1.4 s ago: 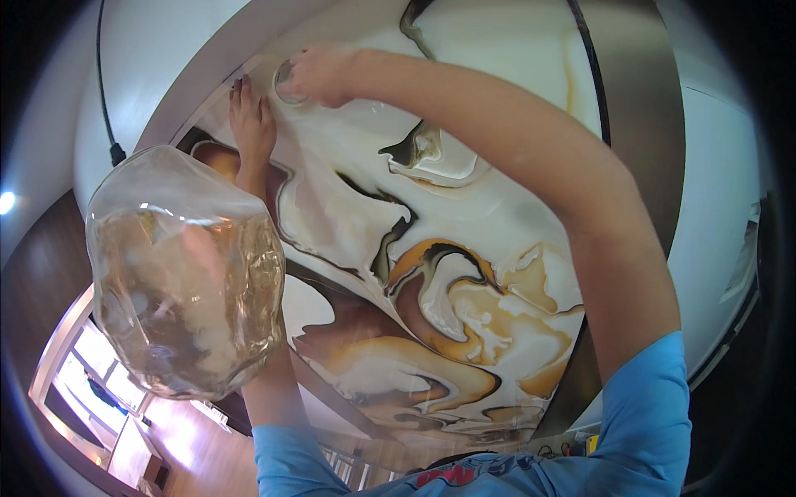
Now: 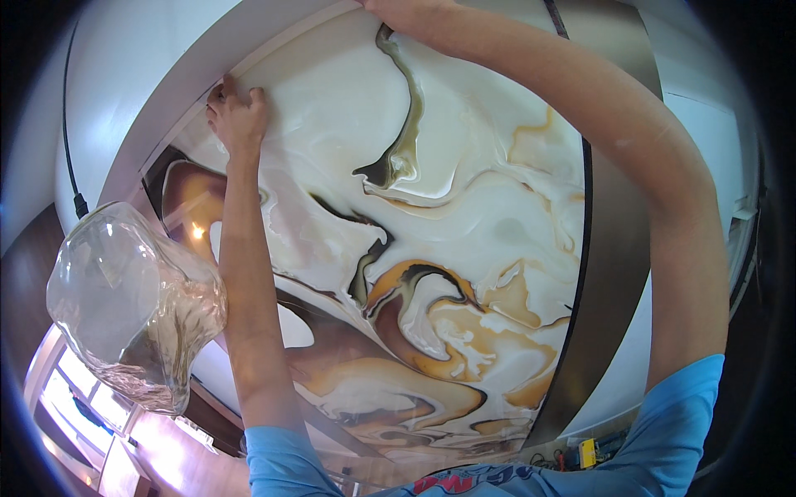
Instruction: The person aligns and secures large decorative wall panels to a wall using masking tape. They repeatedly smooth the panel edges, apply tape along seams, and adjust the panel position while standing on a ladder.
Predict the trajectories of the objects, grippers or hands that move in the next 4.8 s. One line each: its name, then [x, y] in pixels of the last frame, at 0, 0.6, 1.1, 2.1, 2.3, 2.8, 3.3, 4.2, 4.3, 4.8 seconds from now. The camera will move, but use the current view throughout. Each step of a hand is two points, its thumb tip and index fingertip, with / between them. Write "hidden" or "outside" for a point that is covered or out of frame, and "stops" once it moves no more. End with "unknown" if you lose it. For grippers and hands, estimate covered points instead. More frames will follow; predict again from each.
left hand: [254, 90]/[227, 73] [266, 82]/[247, 57] [265, 82]/[247, 57] [290, 70]/[273, 42] [300, 63]/[281, 33] [307, 60]/[286, 33] [318, 56]/[297, 26] [335, 48]/[316, 18] [335, 47]/[316, 18] [348, 42]/[333, 10]
right hand: [393, 6]/outside [389, 10]/outside [395, 15]/outside [395, 14]/outside [391, 13]/outside [392, 15]/outside [388, 14]/outside [384, 13]/[383, 0] [384, 14]/[383, 0] [387, 22]/[390, 9]

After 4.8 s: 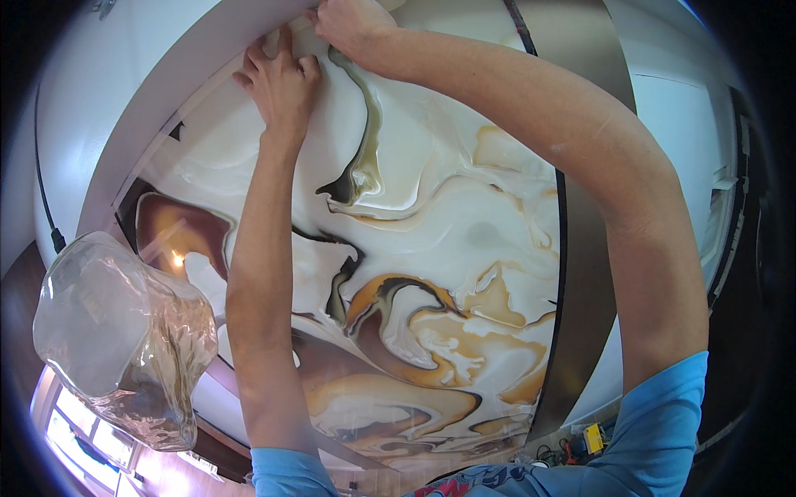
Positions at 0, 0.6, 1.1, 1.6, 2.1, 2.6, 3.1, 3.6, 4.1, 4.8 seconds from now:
roll of masking tape: [388, 4] hidden hidden hidden hidden hidden outside stops
left hand: [303, 58]/[286, 26] [337, 46]/[301, 18] [337, 44]/[298, 21] [339, 43]/[298, 20] [339, 43]/[297, 19] [338, 42]/[300, 19] [370, 35]/[331, 7] [380, 31]/[332, 5] [397, 27]/outside [428, 21]/outside
right hand: [341, 33]/[343, 20] [335, 20]/[330, 10] outside outside outside outside outside outside outside outside

